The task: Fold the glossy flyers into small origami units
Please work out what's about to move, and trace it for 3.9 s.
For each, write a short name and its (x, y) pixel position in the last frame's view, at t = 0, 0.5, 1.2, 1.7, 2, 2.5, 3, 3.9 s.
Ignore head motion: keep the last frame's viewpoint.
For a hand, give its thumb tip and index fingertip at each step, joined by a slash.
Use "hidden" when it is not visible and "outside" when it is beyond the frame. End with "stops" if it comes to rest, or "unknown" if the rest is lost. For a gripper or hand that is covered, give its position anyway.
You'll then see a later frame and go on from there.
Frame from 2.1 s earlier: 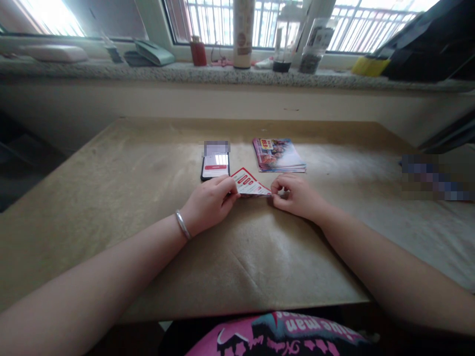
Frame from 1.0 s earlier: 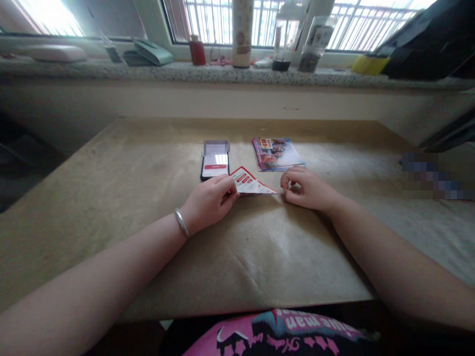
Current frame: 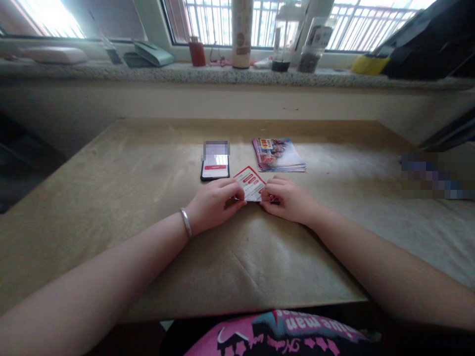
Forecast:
red-bordered glossy flyer: (251, 185) (255, 187) (259, 188) (261, 184) (266, 181) (267, 179) (262, 186) (254, 189)
left hand: (243, 201)/(240, 203) (239, 201)/(235, 203) (241, 210)/(247, 206) (238, 200)/(242, 202) (240, 202)/(243, 202) (239, 203)/(248, 194) (242, 207)/(251, 203) (238, 196)/(242, 190)
right hand: (264, 203)/(267, 205) (274, 203)/(279, 205) (276, 190)/(271, 189) (279, 181)/(276, 179) (281, 186)/(282, 166) (279, 180)/(287, 160) (280, 176)/(286, 153) (272, 191)/(273, 194)

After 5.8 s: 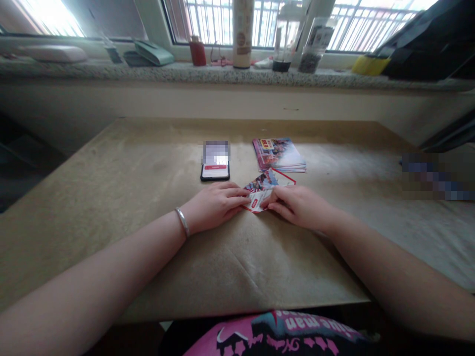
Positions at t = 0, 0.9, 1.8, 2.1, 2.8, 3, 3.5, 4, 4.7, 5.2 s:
red-bordered glossy flyer: (265, 189) (272, 194) (263, 193) (265, 192) (264, 192) (264, 192) (286, 183) (260, 193) stops
left hand: (243, 206)/(253, 202) (241, 212)/(258, 203) (243, 216)/(261, 206) (244, 214)/(258, 206) (242, 209)/(250, 203) (242, 209)/(250, 204) (244, 209)/(250, 204) (240, 210)/(246, 206) (239, 208)/(244, 206) (236, 209)/(240, 209)
right hand: (268, 205)/(271, 208) (276, 188)/(282, 195) (262, 197)/(268, 199) (264, 197)/(269, 200) (264, 195)/(270, 198) (264, 195)/(270, 198) (256, 196)/(260, 198) stops

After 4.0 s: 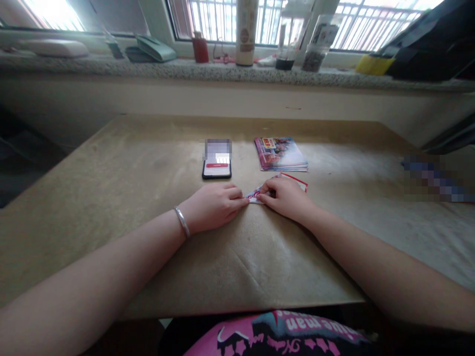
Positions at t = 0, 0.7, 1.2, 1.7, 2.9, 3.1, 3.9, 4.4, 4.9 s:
red-bordered glossy flyer: (263, 191) (261, 191) (261, 191) (260, 193) (271, 190) stops
left hand: (242, 208)/(249, 204) (242, 206)/(246, 204) (238, 207)/(242, 207) (230, 205)/(235, 208) (250, 212)/(256, 203) (249, 212)/(257, 203) (246, 213)/(258, 203) (245, 212)/(257, 203) (247, 208)/(251, 205)
right hand: (258, 196)/(263, 198) (259, 195)/(263, 198) (259, 196)/(265, 198) (260, 197)/(265, 199) (273, 196)/(277, 193) (277, 197)/(285, 191) (278, 187)/(286, 189) (278, 186)/(287, 190) (276, 185)/(280, 187)

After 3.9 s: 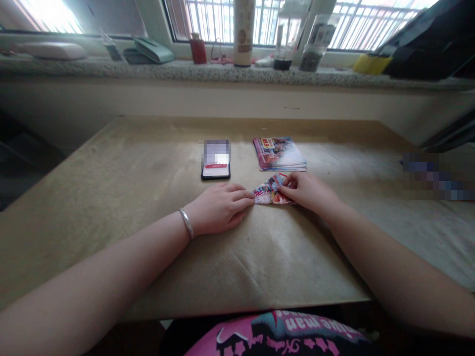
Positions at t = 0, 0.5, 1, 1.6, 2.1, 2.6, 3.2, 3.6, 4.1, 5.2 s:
red-bordered glossy flyer: (272, 192) (272, 191) (270, 192) (257, 188) (257, 189) (253, 184) (257, 181) stops
left hand: (245, 213)/(257, 204) (245, 213)/(256, 203) (246, 208)/(250, 206) (238, 204)/(244, 204) (238, 206)/(244, 206) (235, 206)/(240, 208) (230, 201)/(236, 201) (231, 203)/(236, 204) (228, 203)/(239, 204) (232, 205)/(245, 202)
right hand: (277, 188)/(285, 189) (277, 186)/(286, 190) (275, 185)/(279, 187) (265, 188)/(264, 183) (268, 189)/(267, 182) (252, 204)/(247, 203) (255, 201)/(245, 200) (255, 202)/(243, 201) (254, 204)/(239, 202) (269, 197)/(263, 201)

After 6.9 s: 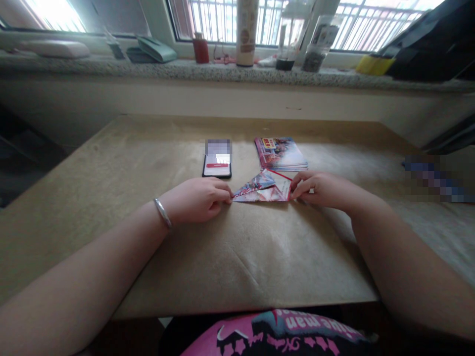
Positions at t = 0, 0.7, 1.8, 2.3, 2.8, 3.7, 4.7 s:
left hand: (218, 203)/(231, 206) (233, 203)/(244, 202) (225, 202)/(236, 203) (227, 205)/(241, 204) (229, 204)/(239, 204) (228, 206)/(234, 208) (229, 203)/(234, 205)
right hand: (302, 195)/(290, 201) (266, 200)/(258, 202) (264, 202)/(254, 202) (259, 205)/(242, 200) (276, 202)/(253, 201) (299, 194)/(285, 202) (287, 183)/(285, 185)

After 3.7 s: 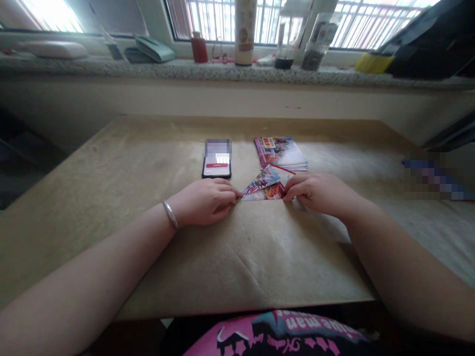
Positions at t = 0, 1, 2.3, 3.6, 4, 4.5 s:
red-bordered glossy flyer: (269, 185) (266, 185) (258, 193) (258, 194) stops
left hand: (228, 206)/(234, 208) (229, 203)/(234, 206) (233, 201)/(248, 195) (242, 214)/(253, 206) (244, 213)/(255, 205) (248, 214)/(255, 203)
right hand: (299, 194)/(285, 202) (287, 183)/(285, 185) (273, 196)/(271, 185) (285, 193)/(281, 196) (292, 194)/(281, 203) (271, 204)/(261, 190)

